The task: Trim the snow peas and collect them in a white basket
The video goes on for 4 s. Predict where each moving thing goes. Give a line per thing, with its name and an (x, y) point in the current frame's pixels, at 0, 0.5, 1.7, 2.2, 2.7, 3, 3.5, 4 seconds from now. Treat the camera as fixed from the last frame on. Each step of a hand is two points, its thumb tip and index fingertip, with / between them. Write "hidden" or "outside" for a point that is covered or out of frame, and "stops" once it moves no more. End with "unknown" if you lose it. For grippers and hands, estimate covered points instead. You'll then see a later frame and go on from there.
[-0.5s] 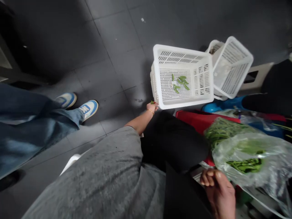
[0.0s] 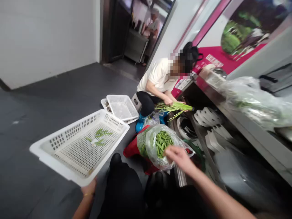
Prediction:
handful of green snow peas: hidden hidden (177, 167) (172, 181) (164, 158) (166, 156) (166, 161) (162, 157)
right hand: (165, 147)/(165, 155) (187, 187)/(183, 185) (185, 157)/(180, 159) unknown

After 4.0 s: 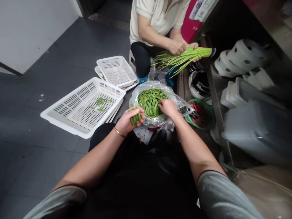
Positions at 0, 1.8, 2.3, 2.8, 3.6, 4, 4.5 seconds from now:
handful of green snow peas: (135, 117) (135, 131) (142, 135) (148, 139) (136, 124) (142, 128) (143, 135)
left hand: (140, 110)/(142, 111) (149, 136)/(142, 130) unknown

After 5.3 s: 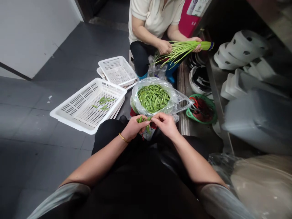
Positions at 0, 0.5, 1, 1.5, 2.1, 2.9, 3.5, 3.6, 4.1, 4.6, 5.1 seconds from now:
handful of green snow peas: (143, 123) (137, 116) (135, 119) (128, 117) (140, 122) (141, 129) (143, 132) (139, 127) (132, 119) (130, 116) (145, 126)
left hand: (151, 121)/(148, 122) (145, 117)/(143, 117) (148, 125)/(148, 120) (135, 110)/(132, 115) (149, 119)/(149, 121) (151, 130)/(150, 131) (152, 134)/(152, 132) (144, 124)/(144, 124) (138, 114)/(137, 112) (136, 111)/(133, 110) (148, 131)/(152, 126)
right hand: (152, 119)/(153, 122) (151, 122)/(152, 125) (155, 122)/(157, 128) (163, 129)/(164, 127) (161, 114)/(161, 115) (157, 128)/(157, 126) (157, 132)/(157, 141) (157, 135)/(156, 142) (151, 127)/(152, 122) (157, 140)/(154, 132) (162, 106)/(164, 106)

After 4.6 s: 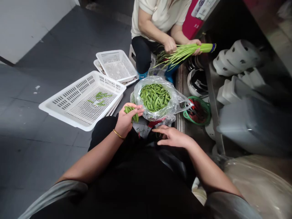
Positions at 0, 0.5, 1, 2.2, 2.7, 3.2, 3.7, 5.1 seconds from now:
handful of green snow peas: (132, 114) (146, 124) (142, 124) (142, 125) (146, 128) (140, 124) (141, 125) (139, 142)
left hand: (140, 109)/(136, 108) (149, 129)/(153, 125) (154, 123)/(154, 121) (154, 126)/(151, 125) (156, 126)/(152, 125) (150, 119)/(147, 119) (151, 124)/(148, 122) (148, 135)/(144, 130)
right hand: (158, 139)/(155, 131) (162, 106)/(165, 105) (159, 132)/(160, 134) (174, 133)/(175, 131) (164, 120)/(161, 126) (157, 135)/(157, 130) (160, 134)/(156, 128) (152, 148)/(150, 144)

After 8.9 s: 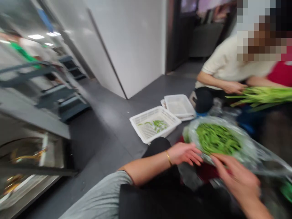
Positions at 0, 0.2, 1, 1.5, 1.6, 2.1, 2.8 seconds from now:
single green snow pea pod: hidden (200, 151) (196, 158) (199, 169) (199, 163) (193, 153) (196, 155)
left hand: (197, 145)/(202, 156) (199, 147)/(201, 148) (196, 160)/(197, 162) (202, 169)/(200, 171) (201, 163)/(198, 163) (196, 157)/(194, 154) (196, 159)/(195, 155)
right hand: (213, 160)/(210, 155) (203, 163)/(198, 158) (215, 164)/(214, 162) (209, 166)/(209, 172) (215, 168)/(213, 173) (199, 165)/(197, 167) (212, 160)/(210, 164)

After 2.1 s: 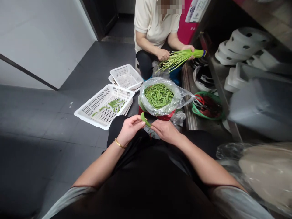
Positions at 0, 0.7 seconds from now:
right hand: (151, 127)/(152, 129) (158, 118)/(158, 121)

